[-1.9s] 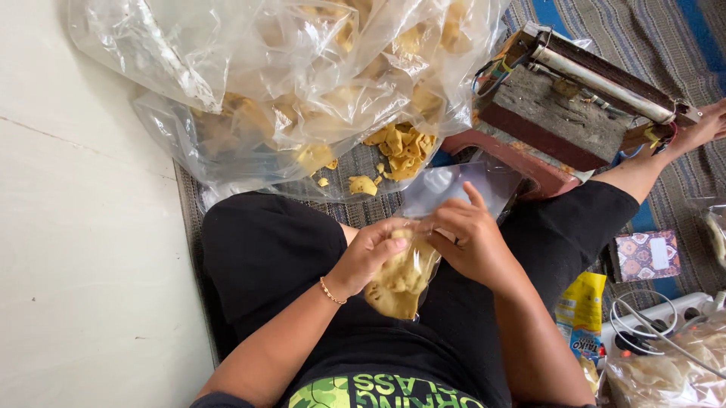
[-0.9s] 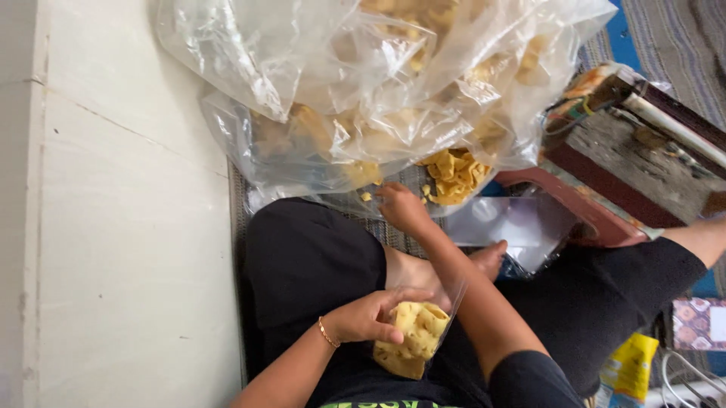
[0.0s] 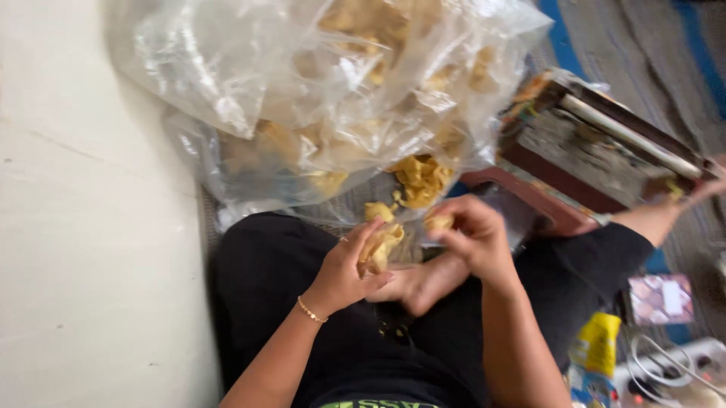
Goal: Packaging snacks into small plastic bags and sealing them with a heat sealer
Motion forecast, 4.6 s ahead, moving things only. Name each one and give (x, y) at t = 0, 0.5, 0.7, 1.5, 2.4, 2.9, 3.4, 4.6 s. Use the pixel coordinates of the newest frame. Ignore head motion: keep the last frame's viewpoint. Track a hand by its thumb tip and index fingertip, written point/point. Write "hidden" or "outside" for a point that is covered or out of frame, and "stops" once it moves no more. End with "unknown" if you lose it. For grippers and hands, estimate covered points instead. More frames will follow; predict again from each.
small clear bag of chips: (383, 246) (468, 279) (486, 298) (504, 287) (604, 208) (567, 187) (568, 187) (580, 280)
left hand: (394, 278)/(380, 217) (468, 310)/(480, 248) (484, 316)/(501, 257) (482, 246)/(493, 240) (586, 176)/(583, 181) (572, 132)/(569, 134) (571, 131)/(567, 135) (603, 262)/(595, 221)
right hand: (433, 230)/(439, 207) (523, 277)/(529, 244) (525, 268)/(514, 268) (554, 286)/(558, 285) (647, 212)/(645, 217) (629, 168)/(626, 173) (636, 166)/(633, 170) (533, 307)/(529, 282)

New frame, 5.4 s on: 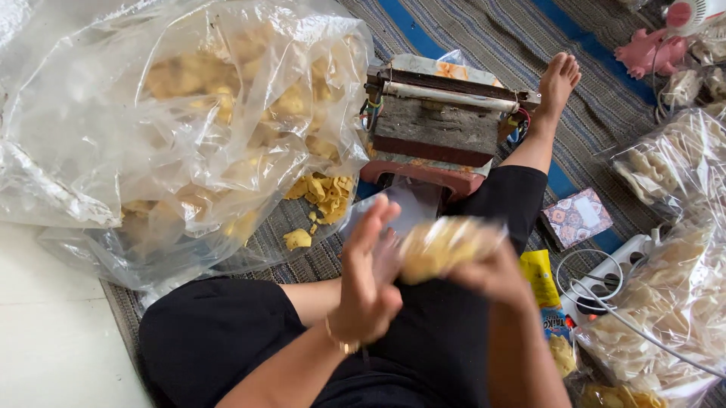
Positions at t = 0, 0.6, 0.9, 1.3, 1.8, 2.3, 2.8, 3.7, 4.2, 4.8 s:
small clear plastic bag: hidden hidden hidden (356, 250) (333, 289) (313, 303) (289, 299) (286, 296) (288, 287) (294, 275)
yellow chip: (297, 239) (297, 239) (297, 239) (297, 239) (297, 239) (297, 239) (287, 234) (245, 234) stops
left hand: (392, 286)/(385, 224) (361, 255)/(350, 238) (359, 255)/(348, 241) (357, 281)/(360, 268) (314, 310)/(316, 307) (287, 288)/(285, 257) (284, 289)/(294, 269) (282, 275)/(287, 265) (276, 268)/(279, 265) (275, 265)/(274, 262)
right hand: (443, 268)/(434, 237) (495, 188)/(524, 151) (395, 224)/(394, 205) (379, 253)/(361, 222) (340, 275)/(329, 264) (320, 280)/(320, 281) (306, 244)/(294, 225) (312, 221)/(312, 220) unknown

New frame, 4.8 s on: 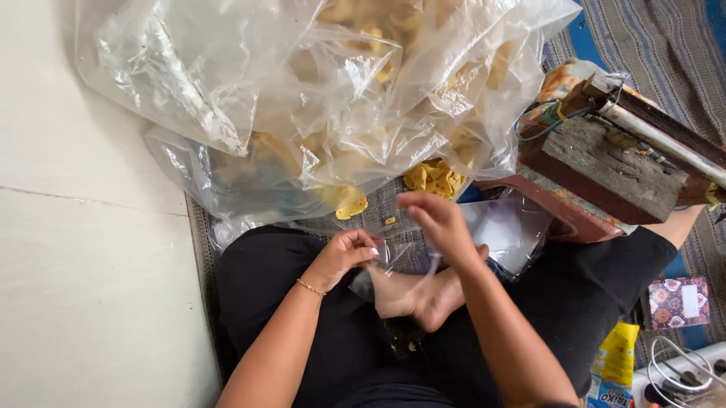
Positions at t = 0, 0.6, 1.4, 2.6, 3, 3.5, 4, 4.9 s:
small clear plastic bag: (394, 270) (372, 251) (385, 262) (408, 288) (414, 273) (429, 294) (434, 300) (400, 321)
handful of yellow chips: (432, 178) (406, 198) (407, 201) (442, 281) (455, 297) (455, 295) (440, 297) (400, 334)
large yellow chips: hidden hidden hidden hidden hidden hidden (434, 247) (394, 207)
left hand: (376, 252)/(375, 247) (348, 234)/(357, 219) (353, 229)/(348, 224) (423, 297)/(440, 282) (419, 288)/(432, 277) (438, 306)/(460, 286) (448, 322)/(462, 287) (401, 357)/(406, 305)
right hand: (415, 213)/(404, 200) (416, 213)/(419, 179) (415, 214)/(414, 203) (454, 297)/(450, 281) (474, 332)/(463, 295) (463, 308)/(466, 286) (448, 306)/(448, 305) (404, 219)/(392, 202)

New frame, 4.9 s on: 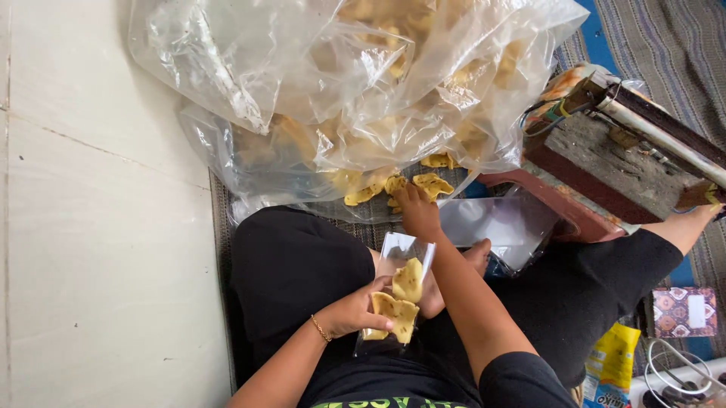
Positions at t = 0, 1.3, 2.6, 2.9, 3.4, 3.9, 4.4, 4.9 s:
small clear plastic bag: (396, 295) (439, 266) (450, 297) (451, 306) (446, 313) (438, 347) (436, 335) (426, 345)
handful of yellow chips: (395, 306) (417, 290) (431, 309) (432, 320) (428, 329) (421, 361) hidden hidden
large yellow chips: (399, 195) (486, 247) (480, 291) (476, 303) (471, 309) (461, 347) hidden hidden
left hand: (394, 326)/(403, 282) (410, 280)/(422, 248) (433, 311)/(444, 266) (449, 326)/(451, 282) (448, 333)/(454, 294) (452, 340)/(465, 308) (452, 328)/(464, 296) (447, 323)/(461, 310)
right hand: (409, 209)/(399, 193) (502, 242)/(530, 208) (499, 284)/(496, 281) (494, 285)/(487, 282) (483, 291)/(482, 278) (495, 334)/(462, 316) (473, 325)/(476, 323) (467, 325)/(470, 331)

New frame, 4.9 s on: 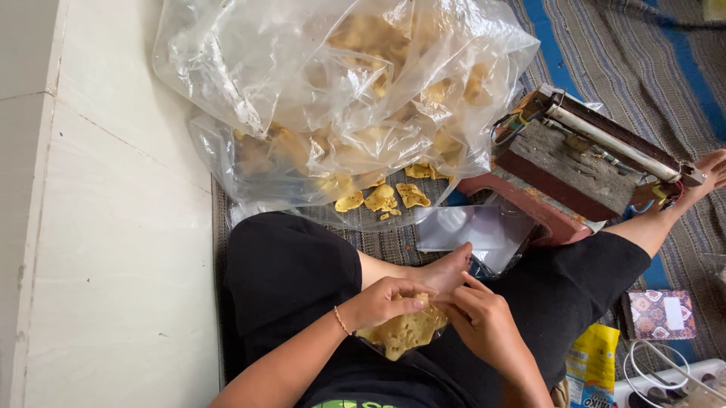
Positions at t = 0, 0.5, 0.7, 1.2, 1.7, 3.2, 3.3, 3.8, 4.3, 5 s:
small clear plastic bag: (405, 325) (404, 330) (404, 331) (405, 331) (403, 331) (423, 304) (425, 302) (470, 310) (483, 268) (543, 239)
left hand: (424, 305)/(439, 296) (420, 310)/(435, 300) (421, 312)/(436, 300) (421, 313)/(437, 300) (423, 313)/(437, 301) (435, 286)/(448, 272) (437, 279)/(450, 265) (481, 293)/(498, 264) (461, 247)/(463, 248) (516, 216)/(525, 212)

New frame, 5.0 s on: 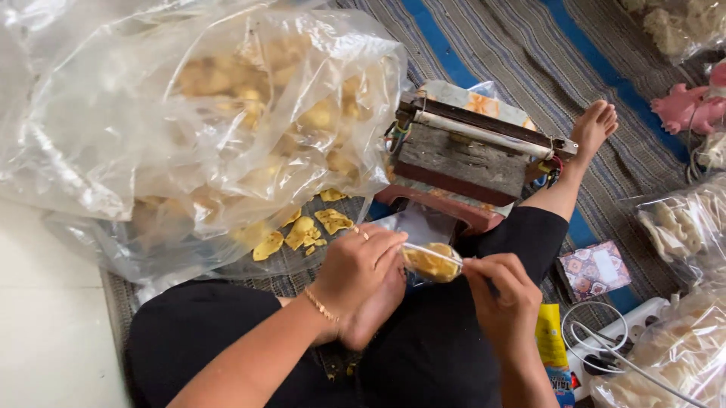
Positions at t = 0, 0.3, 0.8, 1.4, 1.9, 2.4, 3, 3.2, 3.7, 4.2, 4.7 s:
small clear plastic bag: (431, 260) (465, 205) (460, 189) (453, 207) (389, 319) (353, 356) hidden hidden hidden hidden hidden
small clear plastic bag: hidden hidden hidden hidden hidden hidden hidden hidden (363, 283) (320, 324) (330, 342)
left hand: (398, 244)/(406, 237) (445, 167)/(447, 172) (444, 138)/(443, 140) (443, 180)/(443, 183) (366, 312)/(368, 314) outside/(319, 330) (373, 274)/(369, 259) (370, 280)/(364, 258) (344, 312)/(355, 303) (306, 321)/(306, 280) (316, 313)/(320, 300)
right hand: (468, 266)/(468, 265) (515, 186)/(512, 183) (507, 155)/(506, 161) (497, 190)/(504, 183) (403, 320)/(409, 297) (357, 395)/(353, 352) (683, 376)/outside (490, 274)/(557, 241) (388, 289)/(385, 261) (341, 314)/(340, 320) (309, 248)/(302, 235)

